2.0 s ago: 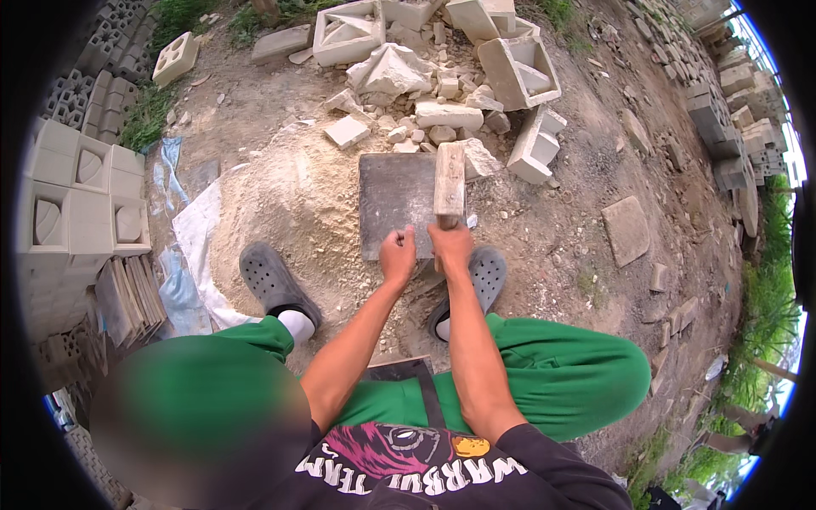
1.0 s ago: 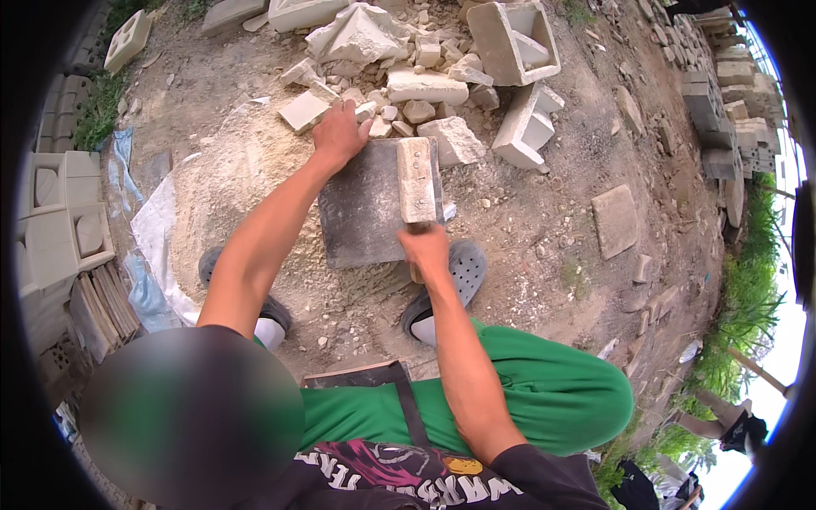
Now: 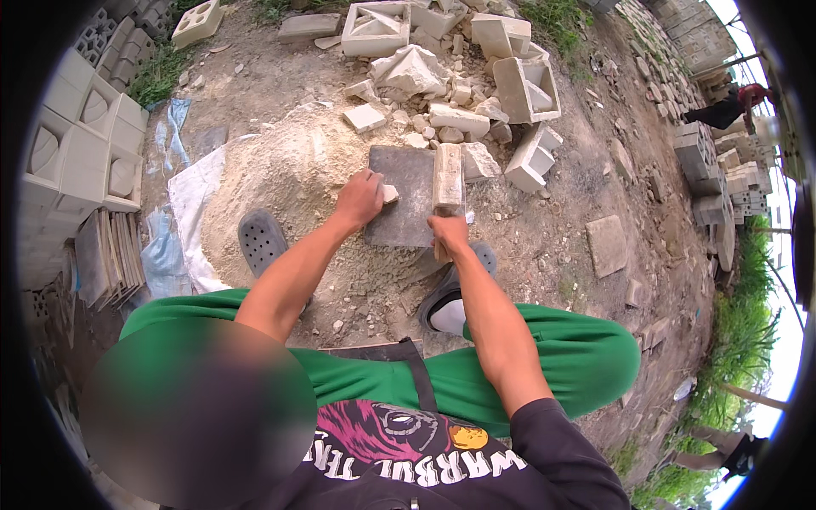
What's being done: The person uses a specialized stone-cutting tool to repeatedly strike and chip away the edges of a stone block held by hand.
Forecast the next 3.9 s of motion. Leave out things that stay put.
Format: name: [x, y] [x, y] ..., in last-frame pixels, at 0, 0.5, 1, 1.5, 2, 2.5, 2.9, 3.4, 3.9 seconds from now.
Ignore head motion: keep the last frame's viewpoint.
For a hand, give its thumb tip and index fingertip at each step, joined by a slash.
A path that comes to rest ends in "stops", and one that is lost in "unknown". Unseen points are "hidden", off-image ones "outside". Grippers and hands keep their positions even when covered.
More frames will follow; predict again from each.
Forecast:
wooden block mallet: [447, 181] [436, 190] [432, 177] [425, 176] [439, 156] [442, 142] [412, 180] stops
left hand: [383, 191]/[379, 185] [383, 205]/[376, 197] [379, 208]/[371, 207] [380, 208]/[374, 209] [381, 207]/[375, 208] [383, 209]/[376, 210] [383, 206]/[376, 208] [382, 207]/[375, 208] [382, 210]/[376, 199]
right hand: [430, 222]/[435, 228] [415, 230]/[420, 235] [407, 217]/[411, 223] [406, 217]/[410, 220] [411, 203]/[415, 205] [414, 191]/[419, 197] [404, 220]/[409, 225] stops

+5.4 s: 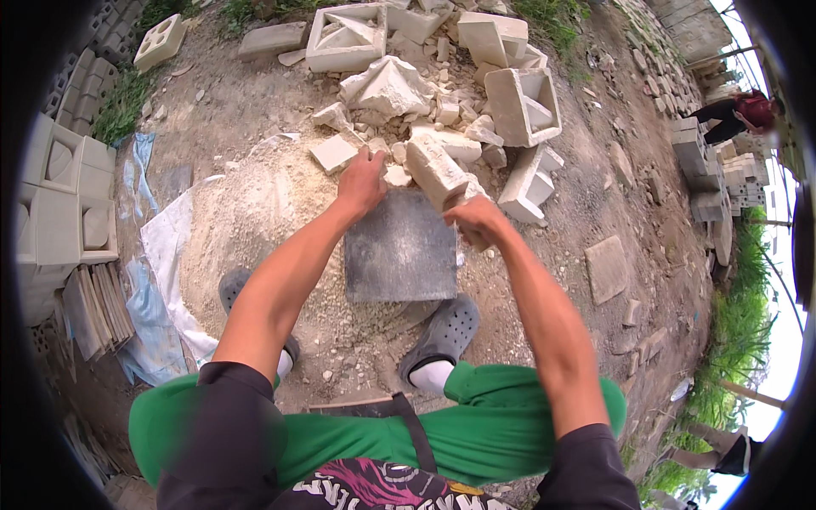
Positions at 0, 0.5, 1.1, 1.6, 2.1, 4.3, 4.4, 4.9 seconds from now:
wooden block mallet: [437, 173] [432, 173] [420, 166] [416, 189] [404, 248] [379, 233] [389, 230] [403, 219]
flat angular stone fragment: [331, 115] [332, 116] [315, 129] [368, 257] [363, 260] [353, 259] stops
left hand: [380, 181]/[382, 158] [334, 117]/[324, 104] [311, 123]/[305, 138] [361, 259]/[353, 248] [367, 280]/[355, 253] [358, 281]/[349, 262] stops
right hand: [448, 222]/[458, 225] [472, 202]/[480, 197] [466, 200]/[469, 191] [429, 243]/[440, 241] [398, 294]/[405, 291] [382, 284]/[391, 278] [379, 283]/[389, 274] [388, 271]/[398, 266]

